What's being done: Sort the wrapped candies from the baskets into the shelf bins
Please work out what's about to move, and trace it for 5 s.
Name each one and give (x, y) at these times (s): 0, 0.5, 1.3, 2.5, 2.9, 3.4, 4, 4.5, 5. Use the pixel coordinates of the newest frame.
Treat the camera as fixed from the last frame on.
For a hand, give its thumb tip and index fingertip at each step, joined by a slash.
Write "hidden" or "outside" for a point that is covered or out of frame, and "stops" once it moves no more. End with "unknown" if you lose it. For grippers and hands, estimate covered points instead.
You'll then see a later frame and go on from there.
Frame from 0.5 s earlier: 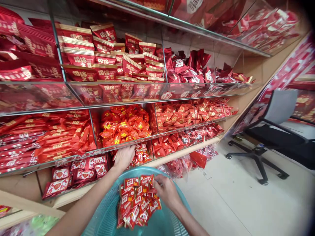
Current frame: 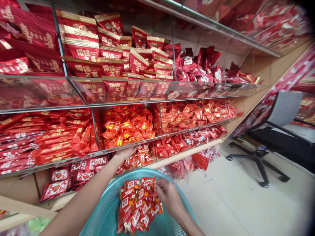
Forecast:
red candy packet with white label: hidden hidden hidden (132, 185) (138, 211) (138, 207) (139, 201) (139, 204) (139, 206)
left hand: (134, 151)/(140, 148) (140, 148)/(143, 141) (133, 164)/(143, 156) (132, 181)/(129, 168) (140, 204)/(139, 192) (135, 201)/(138, 195) (131, 200)/(134, 196) (131, 201)/(133, 196) (132, 203)/(135, 198)
right hand: (156, 186)/(153, 190) (157, 183)/(155, 187) (150, 162)/(147, 155) (143, 183)/(144, 175) (141, 199)/(141, 201) (144, 198)/(145, 200) (147, 195)/(144, 197) (146, 197)/(144, 198) (142, 203)/(139, 205)

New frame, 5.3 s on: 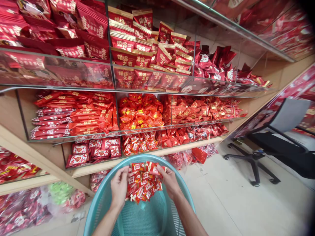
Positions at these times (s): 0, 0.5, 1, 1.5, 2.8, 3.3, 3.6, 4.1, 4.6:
red candy packet with white lettering: hidden hidden hidden hidden (142, 161) (139, 170) (124, 174) (138, 177) (138, 177)
left hand: (128, 169)/(129, 167) (132, 171)/(133, 167) (130, 173)/(132, 168) (128, 173)/(131, 168) (137, 164)/(138, 168) (133, 174)/(133, 177) (119, 178)/(117, 180) (132, 186)/(129, 187) (136, 182)/(135, 182)
right hand: (159, 166)/(156, 171) (159, 165)/(158, 166) (151, 160)/(152, 163) (150, 160)/(154, 156) (149, 161)/(147, 168) (148, 168)/(147, 178) (153, 166)/(151, 173) (150, 181)/(147, 172) (150, 180)/(148, 171)

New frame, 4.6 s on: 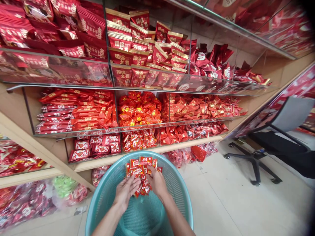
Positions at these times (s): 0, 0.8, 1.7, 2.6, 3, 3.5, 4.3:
red candy packet with white lettering: hidden hidden (123, 187) (157, 193) (159, 189) (158, 192) (158, 192)
left hand: (135, 177)/(134, 177) (147, 144)/(146, 144) (121, 186)/(118, 191) (161, 217)/(163, 213) (163, 210)/(165, 195) (154, 146)/(153, 147) (145, 155)/(144, 159)
right hand: (149, 175)/(147, 167) (151, 164)/(151, 173) (159, 160)/(158, 169) (170, 158)/(168, 165) (169, 158)/(167, 164) (170, 157)/(168, 165) (163, 157)/(155, 161)

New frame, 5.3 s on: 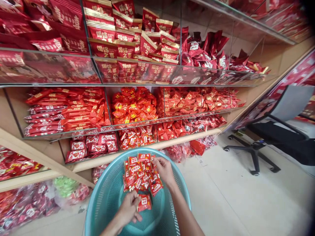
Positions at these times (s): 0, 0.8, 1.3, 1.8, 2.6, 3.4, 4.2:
small red-orange candy packet: hidden hidden hidden hidden hidden (139, 152) (140, 167)
left hand: (145, 194)/(137, 201) (142, 199)/(138, 201) (137, 197)/(134, 197) (152, 216)/(152, 212) (135, 137)/(136, 140) (136, 148)/(138, 151) (135, 169)/(138, 168)
right hand: (154, 159)/(153, 164) (153, 160)/(152, 165) (153, 160)/(152, 166) (154, 160)/(152, 166) (153, 160)/(152, 166) (147, 164)/(149, 155) (138, 171)/(138, 168)

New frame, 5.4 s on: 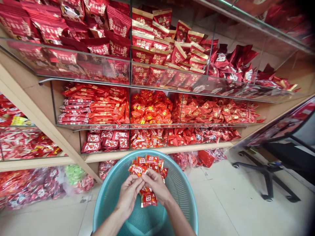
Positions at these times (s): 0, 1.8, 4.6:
red candy packet with gold edges: (149, 199) (146, 197) (167, 198)
left hand: (143, 178)/(140, 178) (145, 191)/(142, 195) (124, 177)/(122, 171)
right hand: (145, 176)/(142, 175) (151, 209)/(150, 211) (167, 175)/(171, 185)

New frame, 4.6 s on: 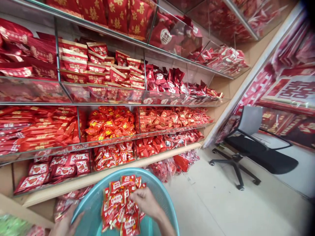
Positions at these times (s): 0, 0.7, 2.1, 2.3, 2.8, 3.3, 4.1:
teal plastic mesh basket: (125, 215) outside (130, 232) (129, 233) (125, 235) outside outside
red and white candy packet: hidden hidden (126, 159) (126, 159) (129, 158) (127, 189) (139, 199)
left hand: (82, 213)/(82, 206) (86, 215)/(84, 209) (92, 212)/(92, 205) (89, 213)/(88, 206) (85, 214)/(82, 208) (129, 195)/(129, 188) (137, 202)/(136, 207)
right hand: (131, 196)/(137, 206) (152, 199)/(153, 210) (115, 164)/(120, 158) (116, 165)/(121, 155) (126, 158)/(126, 152) (134, 189)/(129, 179) (145, 192)/(145, 194)

